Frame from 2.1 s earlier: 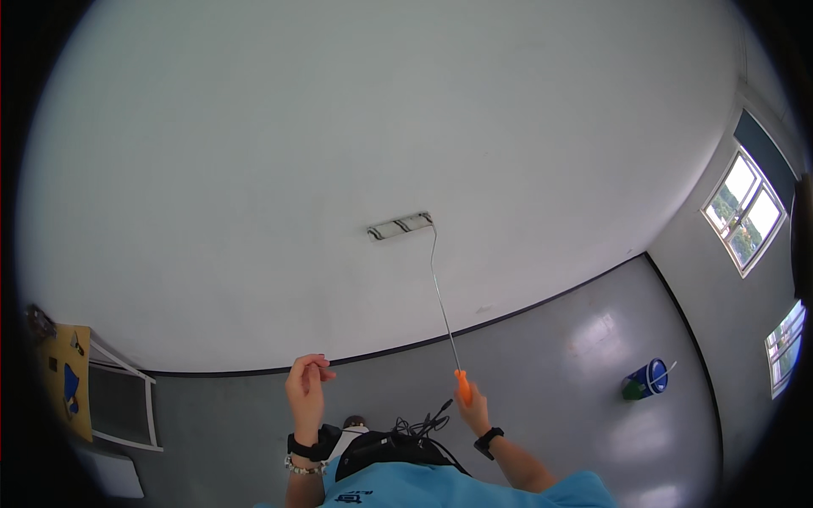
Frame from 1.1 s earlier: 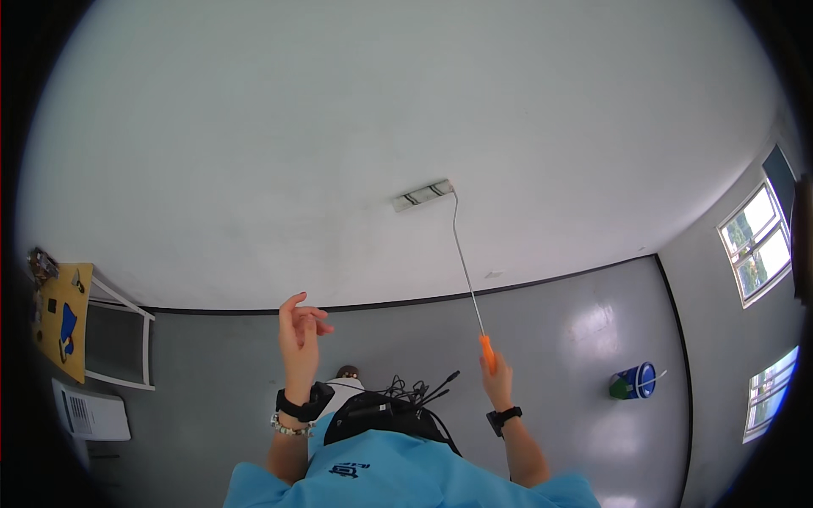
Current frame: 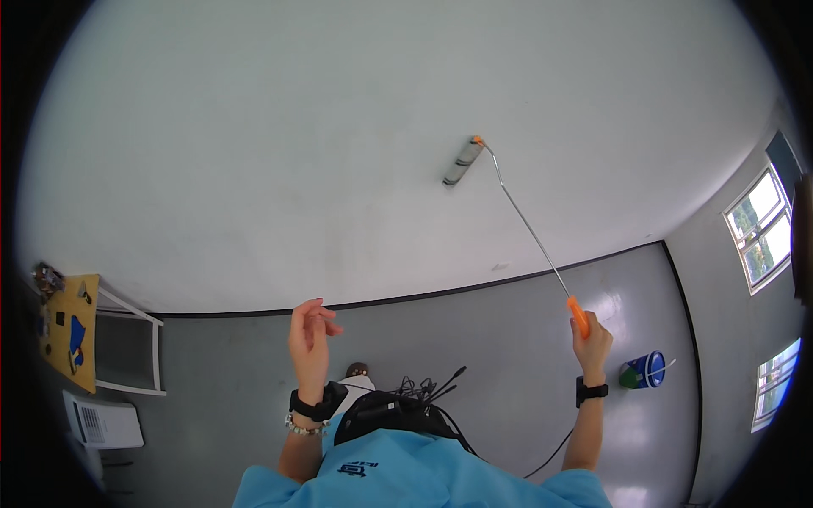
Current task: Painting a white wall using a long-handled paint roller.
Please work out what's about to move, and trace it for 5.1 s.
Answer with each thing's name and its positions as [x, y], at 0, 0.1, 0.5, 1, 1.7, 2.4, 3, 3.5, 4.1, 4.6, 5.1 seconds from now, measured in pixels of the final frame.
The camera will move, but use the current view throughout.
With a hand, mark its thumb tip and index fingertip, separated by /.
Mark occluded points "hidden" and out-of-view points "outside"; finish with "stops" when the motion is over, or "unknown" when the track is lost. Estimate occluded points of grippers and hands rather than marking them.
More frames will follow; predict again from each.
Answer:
long paint roller with orange handle: [522, 218] [509, 215] [370, 237] [508, 243] [451, 280] [424, 286] [412, 287] [411, 284] [399, 292] [390, 299] [392, 301]
left hand: [319, 311]/[321, 297] [318, 312]/[322, 299] [294, 316]/[298, 304] [314, 310]/[322, 302] [300, 309]/[307, 302] [273, 308]/[281, 301] [290, 300]/[299, 297] [411, 337]/[418, 353] [409, 320]/[418, 325] [397, 314]/[393, 317] [400, 312]/[396, 313]
right hand: [574, 316]/[582, 315] [568, 312]/[576, 309] [464, 289]/[473, 278] [555, 331]/[565, 329] [482, 332]/[477, 323] [455, 323]/[449, 319] [441, 319]/[433, 319] [438, 325]/[433, 321] [412, 313]/[419, 315] [461, 404]/[464, 399] [433, 412]/[441, 424]

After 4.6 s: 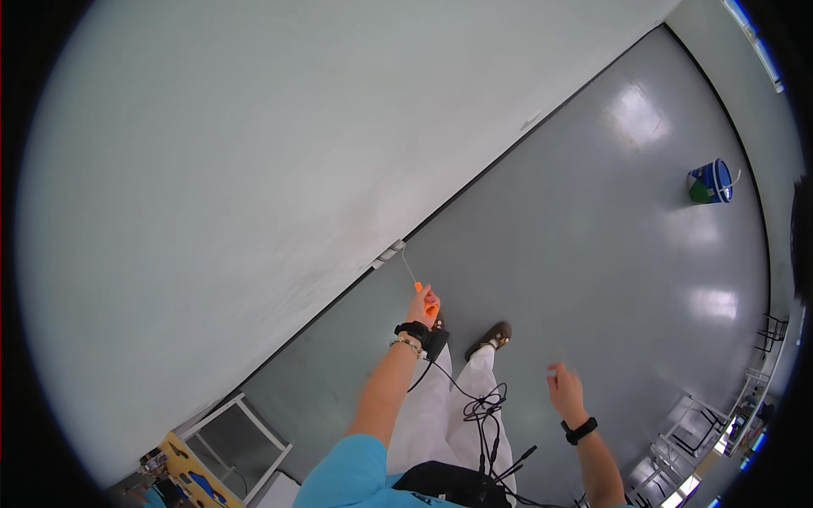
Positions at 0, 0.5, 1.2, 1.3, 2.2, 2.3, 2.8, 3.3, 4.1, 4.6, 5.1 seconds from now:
long paint roller with orange handle: [408, 267] [412, 259] [410, 261] [407, 273] outside outside [379, 497] [374, 449] [367, 476] [371, 434] [372, 458]
left hand: [425, 281]/[423, 286] [429, 267]/[425, 270] [424, 270]/[420, 273] [421, 279]/[418, 282] outside outside outside outside/[464, 507] outside [495, 496]/[481, 472] outside/[499, 491]
right hand: [548, 375]/[550, 366] [520, 387]/[533, 395] [538, 399]/[551, 403] [545, 397]/[556, 401] [539, 389]/[532, 383] [543, 389]/[535, 381] [558, 403]/[540, 395] [423, 464]/[412, 462] [433, 497]/[432, 500] [443, 484]/[434, 476] [443, 498]/[439, 488]

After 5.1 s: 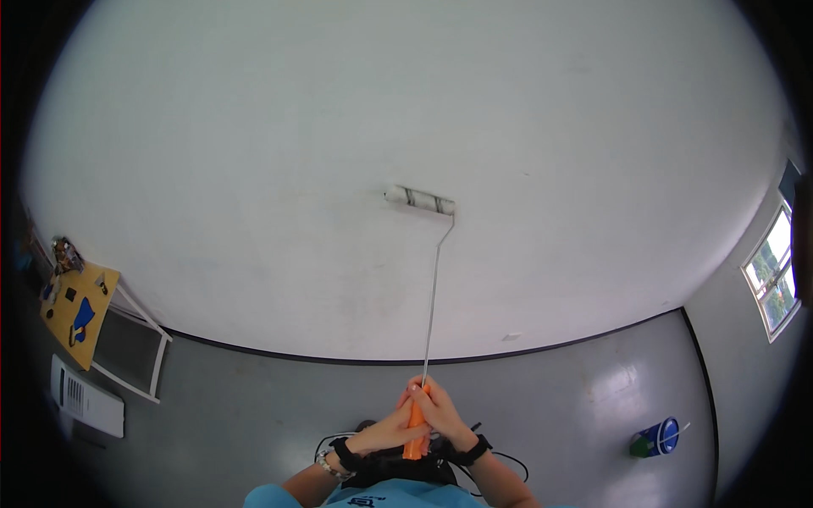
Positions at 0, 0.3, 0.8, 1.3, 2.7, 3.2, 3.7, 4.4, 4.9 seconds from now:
long paint roller with orange handle: [432, 309] [462, 256] [481, 240] [545, 140] [490, 266] [543, 84] outside [490, 288] [497, 257]
left hand: [431, 422]/[434, 411] [442, 385]/[443, 363] [459, 353]/[461, 339] [361, 337]/[368, 335] [356, 316]/[364, 317] [357, 329]/[365, 328] [343, 338]/[357, 335] [339, 327]/[352, 332] [345, 320]/[355, 324]
right hand: [413, 381]/[408, 384] [429, 343]/[424, 347] [448, 373]/[471, 343] [511, 252]/[518, 233] [470, 350]/[474, 346] [530, 204]/[537, 207] outside/[540, 6] [485, 372]/[491, 371] [500, 360]/[505, 357]

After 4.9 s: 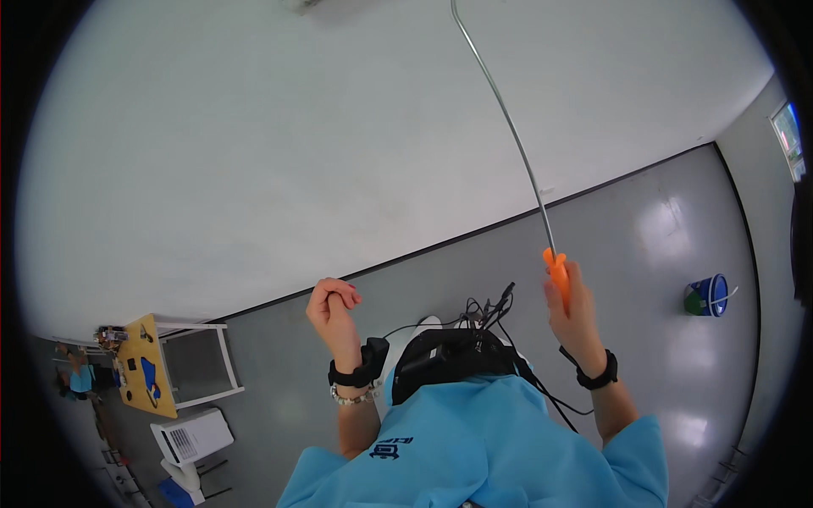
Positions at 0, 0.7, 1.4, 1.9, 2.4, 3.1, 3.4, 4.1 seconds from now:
long paint roller with orange handle: [513, 130] [515, 198] [514, 210] [513, 213] [513, 221] [498, 230] [493, 233] [455, 239]
left hand: [337, 287]/[349, 290] [355, 276]/[357, 290] [368, 274]/[372, 288] [380, 282]/[383, 293] [362, 266]/[379, 259] [369, 272]/[386, 279] [401, 282]/[413, 279] [482, 280]/[485, 287]
right hand: [546, 281]/[553, 272] [546, 342]/[550, 337] [553, 337]/[552, 342] [554, 335]/[553, 342] [560, 331]/[558, 339] [546, 297]/[535, 306] [535, 290]/[524, 303] [483, 266]/[476, 270]

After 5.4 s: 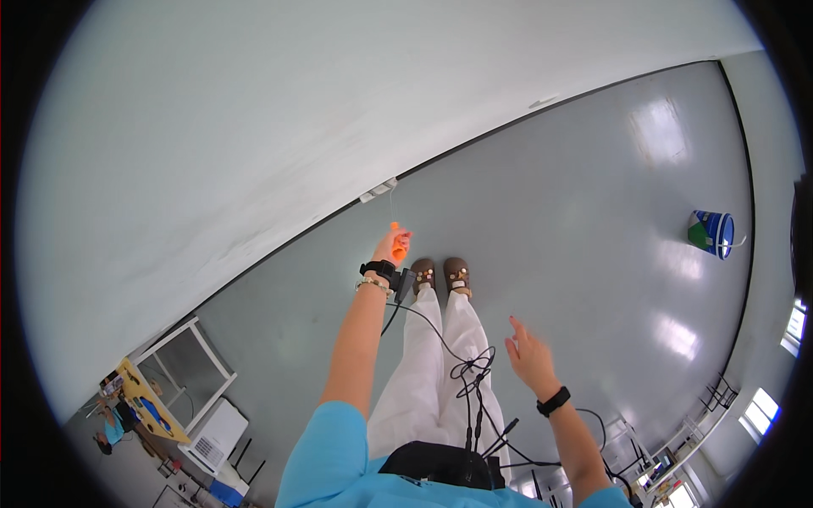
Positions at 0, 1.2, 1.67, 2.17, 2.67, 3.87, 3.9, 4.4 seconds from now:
long paint roller with orange handle: [391, 213] [286, 395] outside hidden hidden hidden hidden hidden
left hand: [403, 224]/[400, 227] [299, 437]/[308, 433] outside outside unknown
right hand: [509, 338]/[515, 316] [550, 366]/[550, 356] [576, 358]/[576, 350] [570, 335]/[568, 324] [578, 369]/[576, 356] outside outside outside

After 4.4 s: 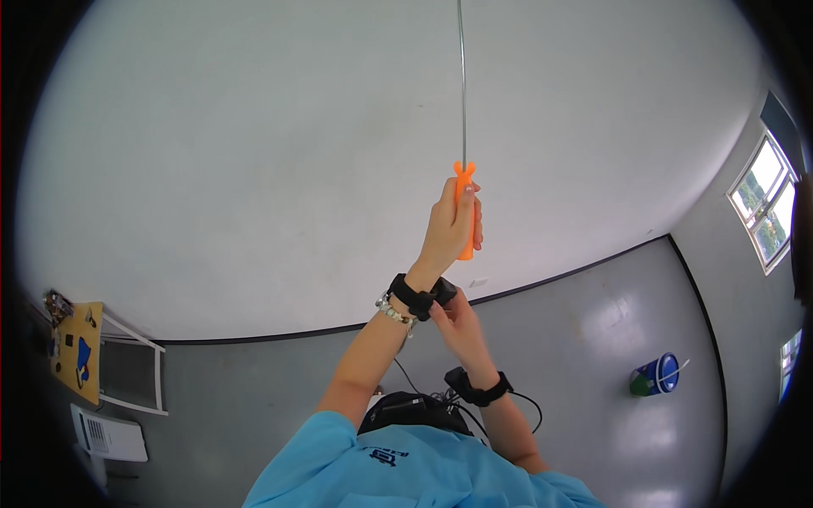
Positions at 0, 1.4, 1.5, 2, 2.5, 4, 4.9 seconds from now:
long paint roller with orange handle: [464, 114] [468, 108] [465, 108] [466, 115] [464, 117] [494, 35] [475, 202]
left hand: [468, 182]/[479, 191] [470, 173]/[482, 184] [469, 174]/[481, 185] [468, 179]/[479, 189] [465, 178]/[479, 190] [356, 317]/[362, 318] [369, 385]/[374, 389]
right hand: [428, 305]/[436, 288] [399, 305]/[394, 301] [402, 303]/[395, 298] [412, 326]/[404, 315] [439, 305]/[443, 284] [470, 143]/[470, 143] [486, 301]/[492, 304]

